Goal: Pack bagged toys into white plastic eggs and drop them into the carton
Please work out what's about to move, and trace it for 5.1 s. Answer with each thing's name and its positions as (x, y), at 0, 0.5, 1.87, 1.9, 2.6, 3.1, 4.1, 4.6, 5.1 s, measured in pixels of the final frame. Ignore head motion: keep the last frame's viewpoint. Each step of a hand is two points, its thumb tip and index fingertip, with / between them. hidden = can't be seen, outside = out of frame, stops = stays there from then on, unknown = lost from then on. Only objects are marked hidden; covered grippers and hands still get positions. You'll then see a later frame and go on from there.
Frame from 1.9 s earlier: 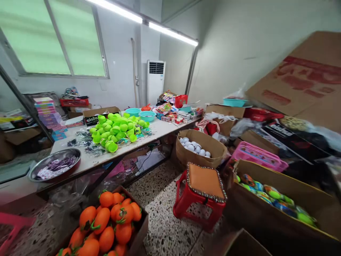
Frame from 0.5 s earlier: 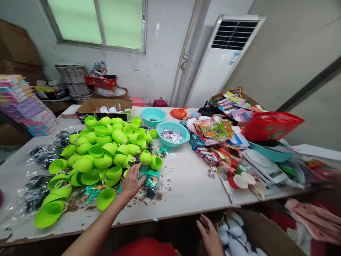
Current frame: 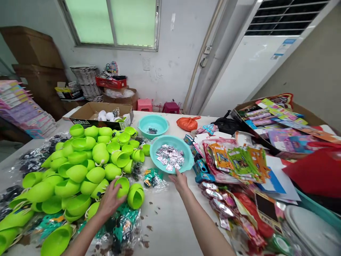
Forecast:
teal basin of silver packets: (172, 154) (176, 149) (177, 145) stops
green plastic egg half: (123, 187) (163, 218) (158, 227) (158, 227) (153, 238) stops
green plastic egg half: (136, 192) (136, 192) (136, 192) (136, 192) (144, 194) (136, 193) stops
green plastic egg half: (136, 198) (136, 198) (136, 198) (136, 198) (142, 205) (142, 202) (152, 209) stops
green plastic egg half: hidden hidden hidden hidden hidden (149, 204) (167, 206) stops
handful of silver packets: hidden hidden hidden hidden hidden hidden hidden (175, 143) (184, 142)
left hand: (124, 193)/(122, 188) (158, 220)/(162, 207) (151, 244)/(154, 230) (150, 245)/(153, 230) (127, 207)/(135, 189) (126, 192)/(125, 186) (138, 210)/(140, 199) unknown
right hand: (175, 168)/(179, 168) (183, 156)/(186, 157) (175, 225)/(179, 224) (174, 225)/(178, 224) (138, 220)/(149, 204) (138, 206)/(142, 199) (165, 194)/(169, 193) (171, 146)/(177, 138) (181, 137)/(182, 139)

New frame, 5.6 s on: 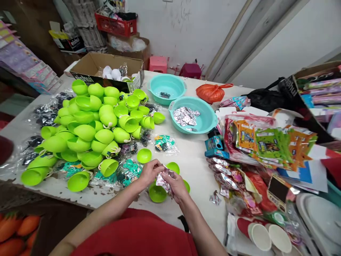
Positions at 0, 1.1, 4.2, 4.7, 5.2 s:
handful of silver packets: (164, 181) (179, 203) hidden hidden (158, 168)
left hand: (164, 166)/(162, 167) (174, 185)/(173, 184) (79, 102)/(75, 97) (96, 108)/(90, 102) (91, 106)/(90, 107)
right hand: (163, 173)/(163, 171) (181, 193)/(178, 191) unknown

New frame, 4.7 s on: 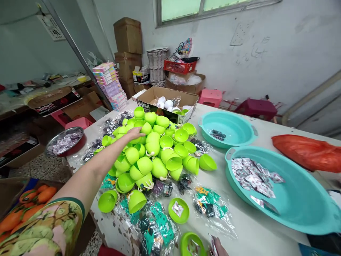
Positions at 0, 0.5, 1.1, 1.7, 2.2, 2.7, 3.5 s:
green plastic egg half: hidden hidden hidden (177, 227) (181, 240) (181, 246) (184, 255)
green plastic egg half: hidden hidden hidden (183, 249) outside stops
left hand: (146, 135)/(143, 128) (143, 133)/(142, 133) (150, 131)/(146, 130) outside/(171, 253) outside outside outside

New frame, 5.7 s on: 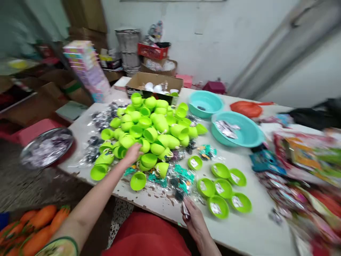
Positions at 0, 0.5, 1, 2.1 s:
green plastic egg half: hidden (183, 200) (248, 241) (252, 227)
green plastic egg half: hidden (194, 209) (255, 247) (280, 222)
handful of silver packets: (186, 210) (199, 234) outside (302, 228)
left hand: (141, 151)/(142, 146) (173, 208)/(179, 213) (242, 249)/(241, 252) (244, 233)/(247, 236)
right hand: (182, 196)/(182, 199) (199, 219)/(198, 207) outside/(253, 252) (295, 229)/(289, 224)

